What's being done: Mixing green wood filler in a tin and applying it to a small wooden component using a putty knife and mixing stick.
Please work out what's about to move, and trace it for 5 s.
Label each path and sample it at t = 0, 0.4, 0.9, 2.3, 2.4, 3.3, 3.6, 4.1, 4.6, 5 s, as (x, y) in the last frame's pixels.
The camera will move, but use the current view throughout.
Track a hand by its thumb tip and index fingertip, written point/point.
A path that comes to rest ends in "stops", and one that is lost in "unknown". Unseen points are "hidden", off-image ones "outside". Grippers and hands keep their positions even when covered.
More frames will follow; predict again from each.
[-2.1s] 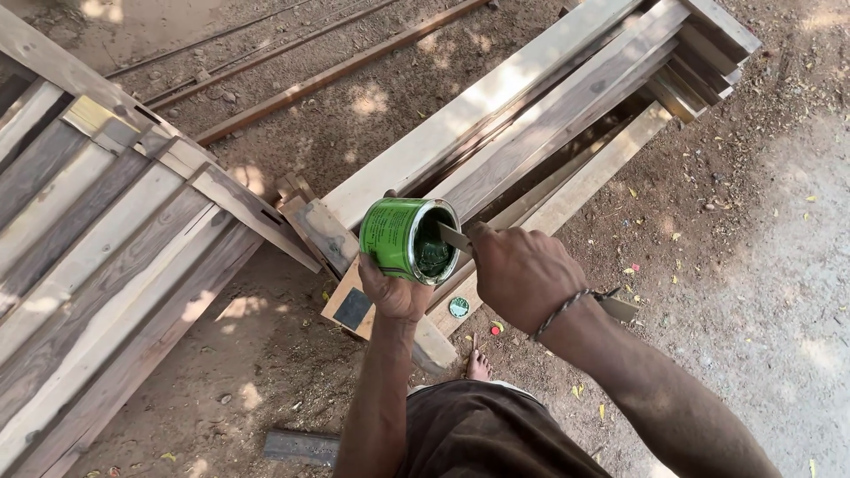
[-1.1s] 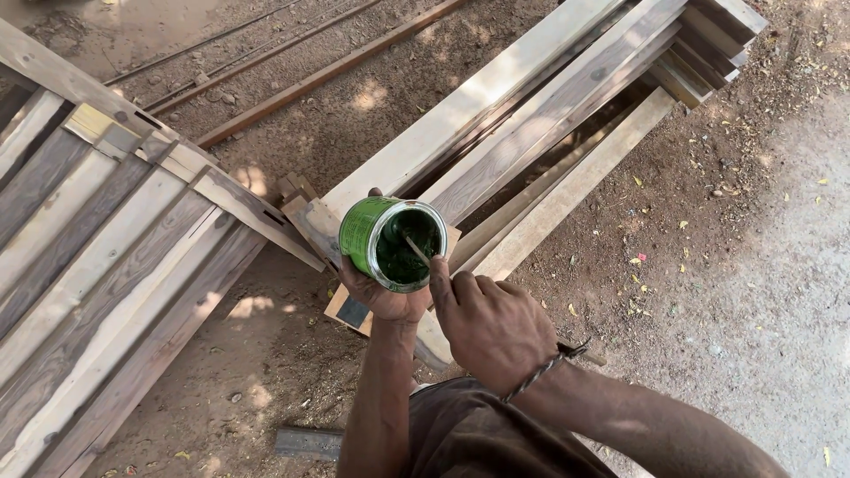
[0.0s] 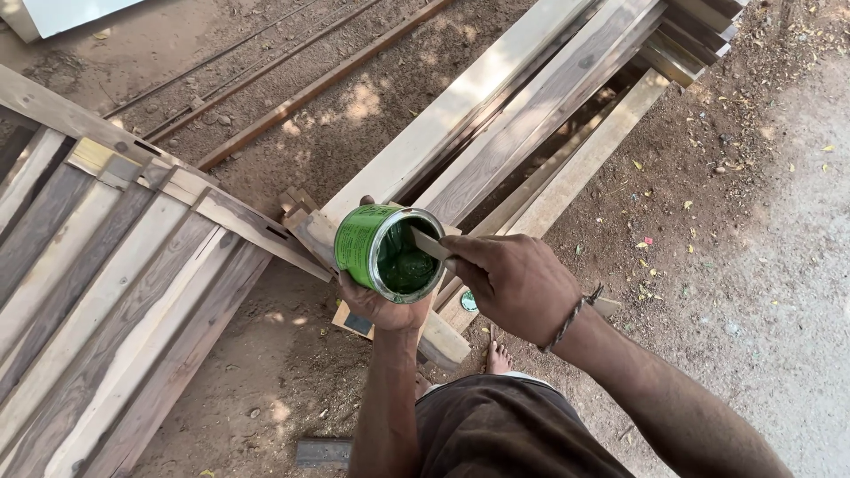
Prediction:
green filler tin: (389, 251) (389, 254) (389, 258) (397, 257) (396, 255) (392, 248) (384, 243) (352, 238) (366, 269) (350, 359)
flat wooden mixing stick: (502, 270) (492, 286) (487, 297) (483, 299) (477, 300) (488, 282) (478, 268) (448, 281) (476, 258) (470, 277)
left hand: (338, 269)/(369, 205) (338, 272)/(368, 210) (337, 269)/(370, 213) (347, 271)/(380, 214) (345, 268)/(380, 212) (338, 266)/(370, 214) (333, 268)/(368, 222) (312, 266)/(338, 229) (326, 290)/(356, 261) (308, 382)/(336, 342)
right hand: (452, 265)/(446, 245) (462, 286)/(427, 252) (464, 310)/(433, 268) (472, 294)/(446, 278) (464, 294)/(443, 283) (488, 285)/(476, 263) (480, 272)/(466, 252) (448, 276)/(429, 266) (482, 251)/(460, 244) (470, 273)/(461, 271)

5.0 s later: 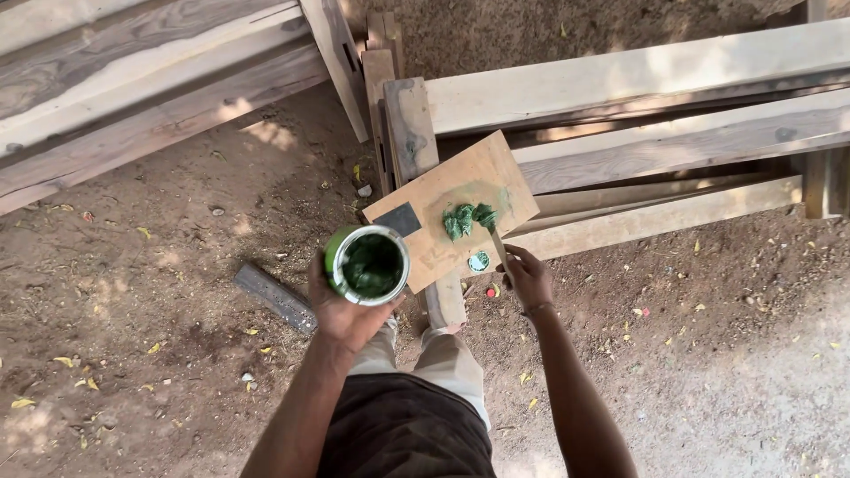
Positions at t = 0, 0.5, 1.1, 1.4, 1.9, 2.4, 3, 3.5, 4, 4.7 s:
green filler tin: (367, 264) (323, 305) (336, 303) (345, 304) (353, 313) (384, 284) (384, 299) (413, 283) (422, 347) (375, 349)
flat wooden mixing stick: (505, 260) (485, 228) (483, 241) (486, 260) (480, 262) (517, 297) (554, 240) (537, 244) (494, 239) (497, 231)
left hand: (312, 252)/(366, 239) (267, 300)/(318, 276) (281, 296)/(329, 276) (291, 293)/(340, 273) (301, 296)/(353, 280) (334, 267)/(386, 252) (330, 278)/(387, 267) (356, 276)/(412, 253) (364, 353)/(418, 297) (309, 350)/(370, 310)
right hand: (509, 257)/(501, 247) (485, 234)/(483, 224) (480, 247)/(483, 237) (488, 273)/(488, 263) (482, 260)/(479, 261) (515, 294)/(514, 287) (545, 256)/(541, 243) (544, 248)/(536, 235) (496, 239)/(491, 229) (494, 234)/(498, 221)

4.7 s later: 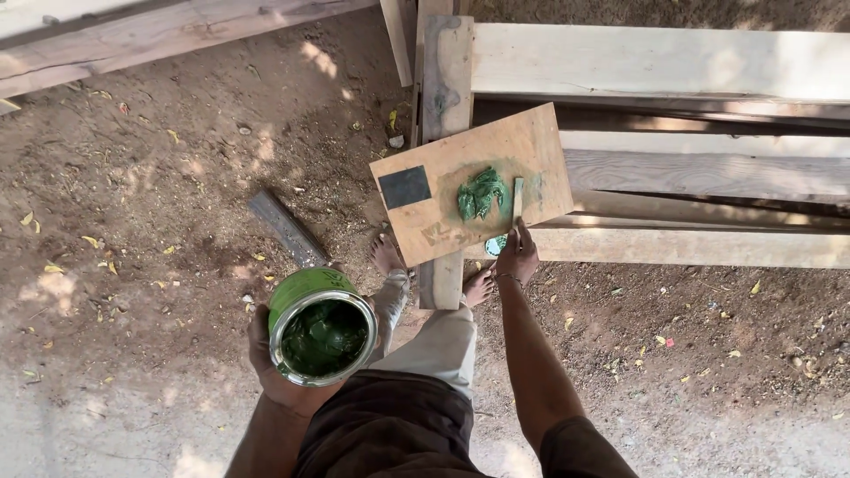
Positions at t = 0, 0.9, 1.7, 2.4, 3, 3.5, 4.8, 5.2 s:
green filler tin: (321, 328) (341, 299) (366, 293) (391, 308) (370, 376) (417, 290) (377, 314) (472, 313)
flat wooden mixing stick: (515, 228) (525, 253) (506, 260) (568, 275) (589, 175) (587, 159) stops
left hand: (253, 312)/(328, 287) (277, 273)/(343, 263) (308, 261)/(363, 260) (335, 279)/(402, 276) (312, 367)/(386, 327) (353, 273)/(428, 252) (335, 287)/(382, 281) (445, 286)/(473, 292)
right hand: (513, 230)/(520, 217) (521, 253)/(538, 246) (503, 263)/(509, 257) (565, 269)/(570, 270) (580, 180)/(594, 177) (501, 296)/(515, 280) (560, 192)/(566, 173) (503, 278)/(517, 274)

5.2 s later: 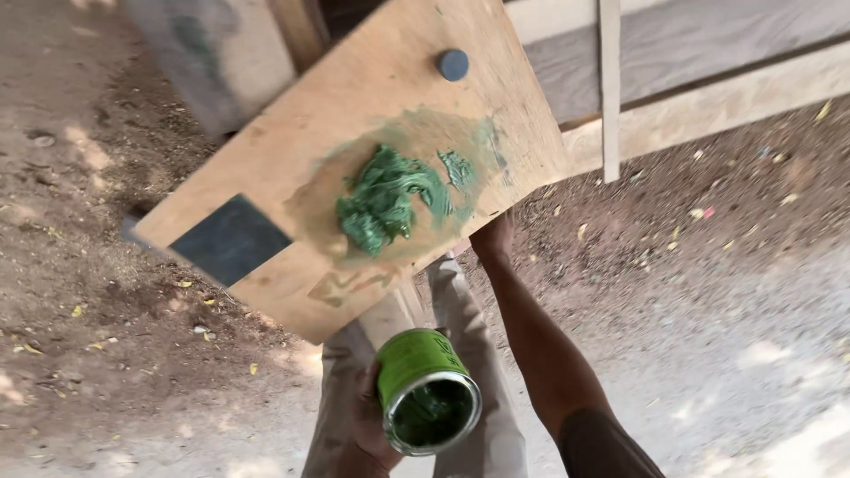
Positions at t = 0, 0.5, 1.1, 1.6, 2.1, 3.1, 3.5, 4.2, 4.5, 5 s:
green filler tin: (428, 392) (429, 333) (518, 253) (530, 244) (492, 245) (442, 193) (445, 195) (460, 211) stops
round metal tin lid: hidden hidden (532, 268) (552, 256) (489, 251) (444, 200) (446, 201) (461, 212) stops
small dark container: (450, 65) (450, 65) (450, 65) (450, 65) (450, 65) (450, 65) (450, 65) (450, 65) (450, 65) (307, 390)
small dark round cap: (454, 64) (454, 64) (454, 64) (454, 64) (454, 64) (454, 64) (454, 64) (454, 64) (454, 64) (342, 363)
left hand: (371, 360)/(419, 346) (385, 309)/(432, 299) (460, 214)/(533, 213) (491, 230)/(527, 213) (440, 254)/(439, 253) (441, 185)/(427, 184) (436, 190)/(426, 187) (457, 316)/(445, 299) (419, 381)/(410, 358) (305, 378)/(332, 349)
right hand: (469, 219)/(487, 203) (467, 212)/(496, 202) (519, 317)/(577, 265) (531, 313)/(619, 235) (503, 259)/(516, 238) (466, 193)/(466, 187) (459, 203)/(465, 199) (581, 177)/(591, 166) (397, 146)/(408, 93) (319, 405)/(312, 373)

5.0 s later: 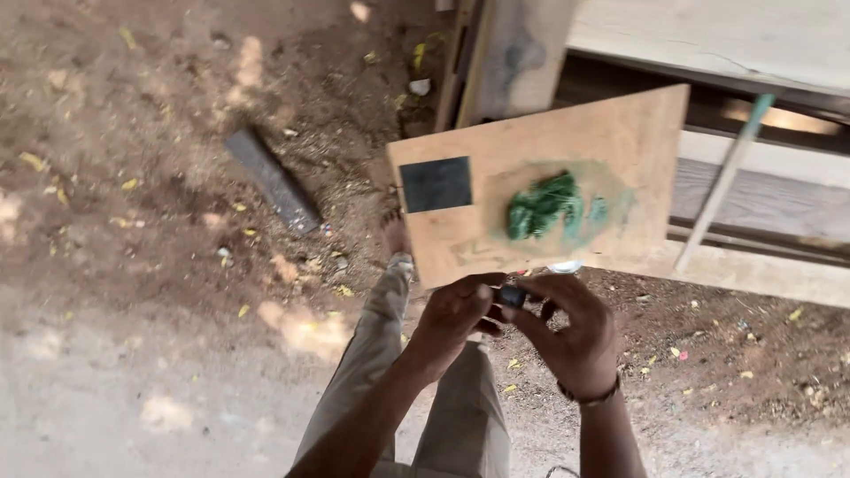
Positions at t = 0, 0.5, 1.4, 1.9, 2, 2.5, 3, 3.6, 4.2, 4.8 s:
small dark container: (511, 295) (443, 310) (427, 293) (399, 282) (384, 283) (167, 384) (121, 410) (100, 247) (108, 264) (165, 284)
small dark round cap: (517, 296) (449, 312) (469, 294) (416, 305) (396, 305) (197, 400) hidden hidden hidden hidden
left hand: (486, 295)/(500, 289) (442, 298)/(462, 312) (414, 282)/(440, 305) (383, 266)/(411, 270) (369, 272)/(396, 273) (193, 353)/(220, 350) (161, 379)/(188, 379) (142, 275)/(160, 273) (143, 281)/(156, 281) (194, 300)/(206, 305)
right hand: (510, 309)/(519, 286) (453, 324)/(459, 296) (473, 307)/(470, 290) (440, 317)/(441, 301) (457, 313)/(457, 301) (501, 326)/(488, 323) (420, 334)/(422, 328) (322, 265)/(328, 263) (277, 261)/(286, 262) (315, 269)/(320, 273)

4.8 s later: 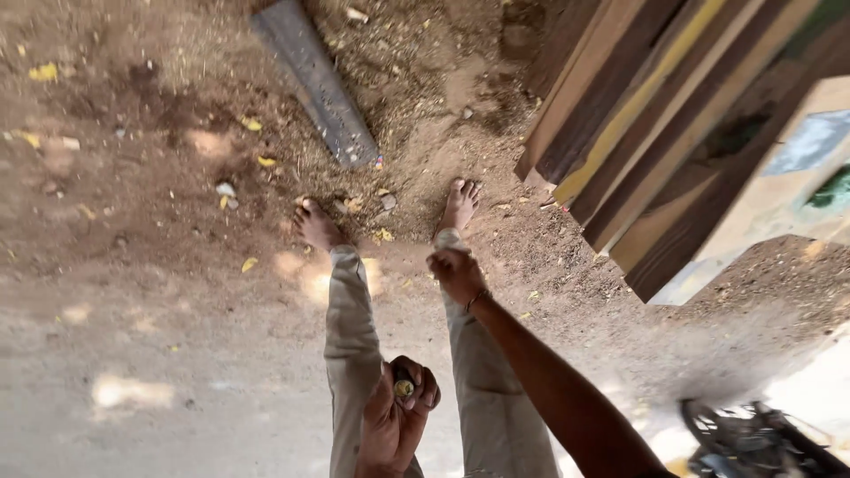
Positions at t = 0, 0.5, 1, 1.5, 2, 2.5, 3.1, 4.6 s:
small dark container: (404, 386) (435, 422) (643, 410) (747, 415) outside outside outside outside
left hand: (380, 364)/(413, 380) (419, 390)/(452, 417) (644, 388)/(649, 408) (755, 398)/(746, 410) outside outside outside outside
right hand: (431, 259)/(432, 262) (451, 307)/(450, 307) (532, 334)/(526, 330) (639, 336)/(632, 328) outside outside outside outside

